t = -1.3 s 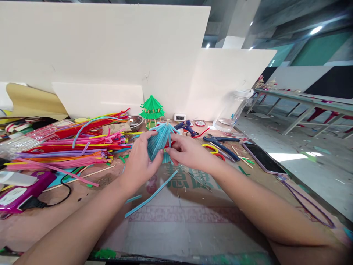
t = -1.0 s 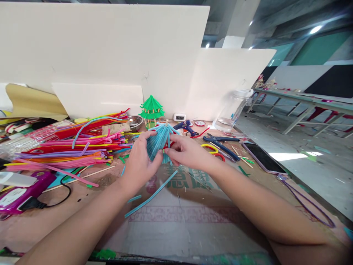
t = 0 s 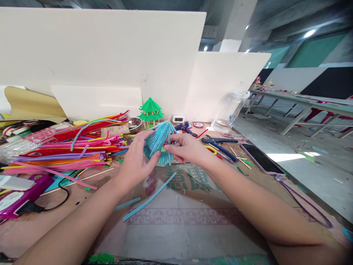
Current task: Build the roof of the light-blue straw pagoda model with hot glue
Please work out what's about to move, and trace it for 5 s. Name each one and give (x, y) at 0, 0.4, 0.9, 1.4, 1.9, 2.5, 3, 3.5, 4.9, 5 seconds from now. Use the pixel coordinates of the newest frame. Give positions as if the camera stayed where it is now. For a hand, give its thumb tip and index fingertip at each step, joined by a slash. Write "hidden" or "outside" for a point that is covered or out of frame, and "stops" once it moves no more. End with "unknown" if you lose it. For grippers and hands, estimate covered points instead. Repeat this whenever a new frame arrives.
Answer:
small metal thread snips: hidden hidden hidden hidden hidden hidden hidden hidden (196, 120) (198, 113)
left hand: (159, 152)/(156, 132) (156, 151)/(154, 132) (153, 146)/(150, 131) (154, 148)/(151, 131) (157, 152)/(156, 134) (157, 151)/(156, 134) (155, 149)/(153, 132) (159, 154)/(160, 137) (155, 150)/(152, 133) (155, 150)/(152, 132)
right hand: (164, 148)/(161, 150) (166, 144)/(163, 145) (175, 135)/(175, 137) (173, 133)/(177, 140) (169, 133)/(165, 135) (176, 131)/(182, 132) (179, 129)/(177, 131) (173, 133)/(180, 140) (200, 121)/(196, 121) (200, 117)/(197, 114)

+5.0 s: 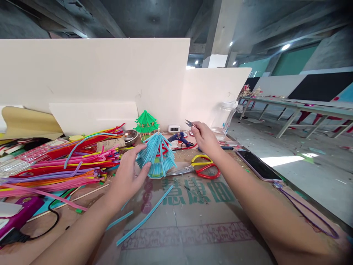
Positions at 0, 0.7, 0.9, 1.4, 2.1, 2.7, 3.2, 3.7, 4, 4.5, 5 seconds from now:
small metal thread snips: (190, 124) (172, 141) stops
right hand: (192, 128)/(190, 126) (173, 145)/(171, 137) (173, 146)/(172, 138) (174, 146)/(171, 138) (174, 146)/(173, 140) (174, 145)/(173, 137) stops

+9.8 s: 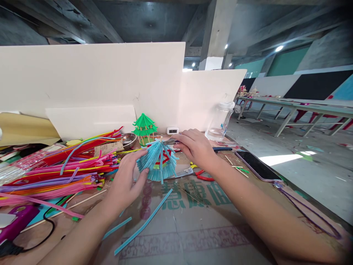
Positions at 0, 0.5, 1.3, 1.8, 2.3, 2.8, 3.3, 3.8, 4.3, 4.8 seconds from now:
light-blue straw pagoda model: (157, 160) (157, 161) (151, 158) (152, 158) (153, 162) (151, 159) (152, 158) (149, 161) (146, 166) (146, 167)
small metal thread snips: (170, 141) (170, 142) (183, 149) (183, 152) (183, 155) (182, 158) (181, 155) (168, 136) (154, 159) (153, 162)
left hand: (146, 169)/(147, 152) (146, 171)/(147, 153) (148, 167)/(143, 150) (144, 167)/(143, 151) (149, 169)/(145, 158) (145, 166)/(142, 152) (146, 168)/(144, 153) (144, 168)/(143, 149) stops
right hand: (174, 146)/(171, 138) (173, 147)/(171, 139) (184, 149)/(179, 143) (164, 149)/(162, 149) (153, 166)/(163, 172) (182, 147)/(182, 148) (183, 154)/(181, 154) (176, 141)/(169, 133) (159, 165)/(157, 152) (160, 162)/(157, 155)

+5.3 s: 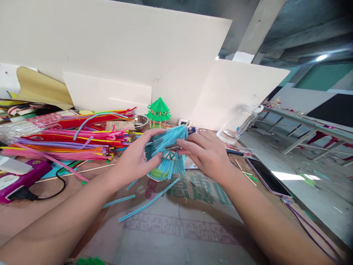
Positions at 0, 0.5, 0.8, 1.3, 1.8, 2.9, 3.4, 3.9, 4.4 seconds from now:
small metal thread snips: (174, 149) (174, 148) (174, 148) (173, 149) (174, 148) (173, 148) (175, 147) (175, 146) (182, 137)
right hand: (180, 151)/(178, 144) (181, 150)/(179, 143) (180, 151)/(178, 143) (180, 152)/(176, 144) (180, 151)/(178, 143) (180, 151)/(178, 143) (182, 150)/(180, 142) (182, 149)/(179, 143) (189, 144)/(188, 134)

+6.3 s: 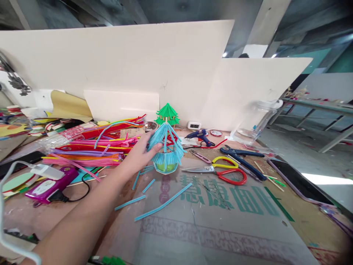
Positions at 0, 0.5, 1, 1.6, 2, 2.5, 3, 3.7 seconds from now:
light-blue straw pagoda model: (166, 148) (168, 148) (168, 148) (171, 150) stops
long light-blue straw: (165, 205) (165, 205) (165, 205) (199, 221) (194, 163) (196, 171) (200, 170) (194, 177)
left hand: (163, 144)/(161, 130) (162, 142)/(161, 131) (160, 140)/(161, 131) (162, 140)/(163, 135) (165, 143)/(165, 138) (176, 124)/(173, 119) (173, 128)/(173, 123) (166, 124)/(165, 121)

